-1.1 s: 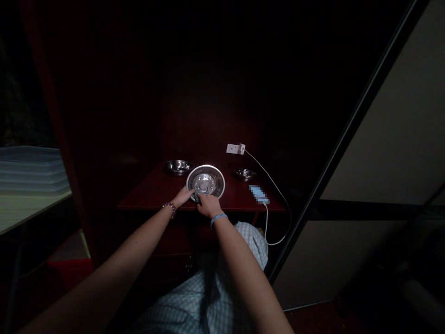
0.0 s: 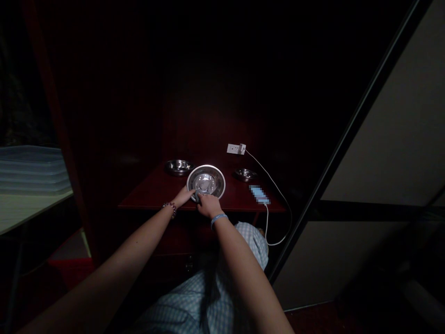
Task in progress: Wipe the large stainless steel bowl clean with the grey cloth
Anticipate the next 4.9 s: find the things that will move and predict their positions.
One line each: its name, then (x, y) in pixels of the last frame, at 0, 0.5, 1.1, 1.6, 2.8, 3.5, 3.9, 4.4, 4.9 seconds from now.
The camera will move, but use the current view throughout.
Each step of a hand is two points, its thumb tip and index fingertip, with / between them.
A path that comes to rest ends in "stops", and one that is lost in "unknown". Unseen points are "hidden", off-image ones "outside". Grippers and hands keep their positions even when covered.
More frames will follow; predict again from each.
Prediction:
grey cloth: (197, 198) (197, 197) (197, 198) (197, 198) (214, 190) (207, 194) (199, 196) stops
right hand: (199, 204)/(198, 197) (199, 204)/(198, 197) (199, 204)/(198, 197) (199, 204)/(198, 197) (209, 197)/(209, 191) (202, 202)/(200, 192) (200, 203)/(197, 191) (199, 204)/(198, 191) (201, 203)/(200, 196)

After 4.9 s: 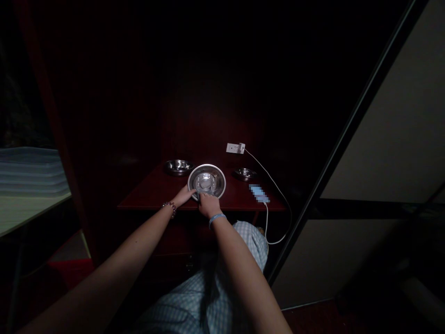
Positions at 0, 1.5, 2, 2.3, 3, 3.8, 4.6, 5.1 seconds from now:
grey cloth: (199, 197) (196, 197) (211, 192) (216, 190) (194, 196) (215, 190) (204, 195) (197, 196)
right hand: (201, 202)/(200, 195) (198, 202)/(197, 196) (207, 199)/(207, 197) (211, 195)/(211, 188) (197, 202)/(193, 191) (209, 198)/(208, 194) (204, 201)/(205, 194) (198, 201)/(199, 191)

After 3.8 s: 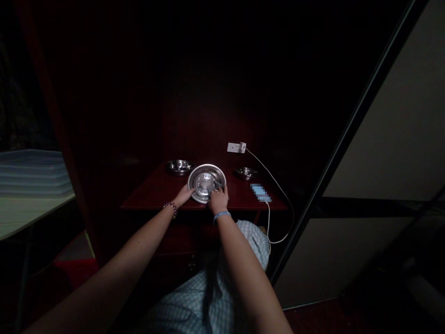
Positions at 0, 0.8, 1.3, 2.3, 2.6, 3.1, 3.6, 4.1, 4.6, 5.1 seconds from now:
grey cloth: (216, 189) (206, 195) (199, 196) (217, 189) (218, 189) (199, 195) (198, 196) (215, 190) (207, 196) (198, 198)
left hand: (197, 187)/(199, 183) (203, 189)/(198, 176) (201, 189)/(198, 179) (196, 186)/(196, 175) (196, 186)/(196, 175) (196, 186)/(197, 179) (196, 185)/(197, 178) (196, 185)/(196, 176) (200, 185)/(198, 178) (202, 188)/(200, 181)
right hand: (211, 198)/(210, 194) (205, 201)/(206, 194) (199, 201)/(201, 190) (211, 196)/(211, 190) (211, 197)/(211, 191) (200, 201)/(198, 192) (199, 203)/(198, 193) (209, 199)/(210, 195) (207, 200)/(207, 197) (199, 202)/(198, 192)

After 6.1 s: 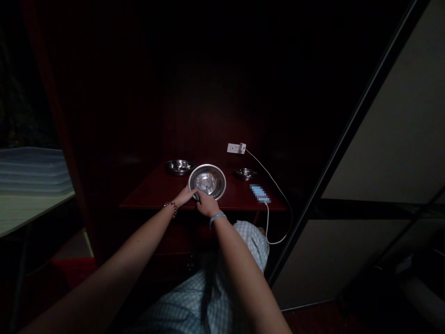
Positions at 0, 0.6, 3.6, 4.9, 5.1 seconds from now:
grey cloth: (196, 197) (212, 192) (207, 191) (194, 200) (194, 200)
right hand: (198, 202)/(196, 190) (208, 199)/(208, 195) (207, 194)/(205, 192) (189, 207)/(194, 188) (190, 207)/(194, 189)

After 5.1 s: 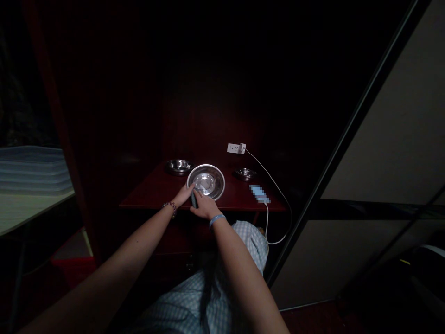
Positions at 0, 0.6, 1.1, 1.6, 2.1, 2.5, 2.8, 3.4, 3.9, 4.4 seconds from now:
grey cloth: (193, 199) (195, 199) (195, 199) (195, 199) (195, 200) (199, 199) (210, 193) (213, 194) (195, 198) (213, 192)
left hand: (196, 181)/(197, 180) (197, 182)/(197, 180) (197, 184)/(196, 180) (197, 185)/(196, 180) (198, 185)/(196, 179) (197, 185)/(195, 179) (197, 186)/(197, 179) (202, 189)/(200, 178) (200, 186)/(200, 186) (198, 188)/(199, 184)
right hand: (190, 207)/(194, 189) (191, 207)/(194, 190) (192, 207)/(194, 190) (192, 206)/(194, 190) (193, 207)/(195, 191) (200, 203)/(199, 197) (208, 199)/(206, 197) (207, 203)/(207, 194) (197, 207)/(194, 191) (208, 200)/(206, 194)

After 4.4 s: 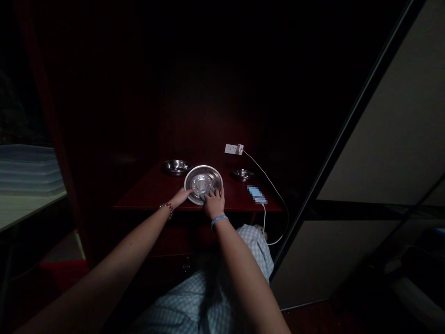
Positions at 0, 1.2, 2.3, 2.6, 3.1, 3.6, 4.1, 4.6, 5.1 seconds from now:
grey cloth: (210, 193) (208, 192) (208, 192) (208, 192) (206, 194) (196, 198) (191, 197) (206, 196) (209, 193)
right hand: (205, 201)/(204, 195) (207, 198)/(207, 186) (207, 197)/(207, 185) (207, 198)/(208, 185) (204, 202)/(205, 188) (196, 203)/(196, 193) (194, 202)/(189, 191) (202, 201)/(199, 196) (206, 200)/(206, 193)

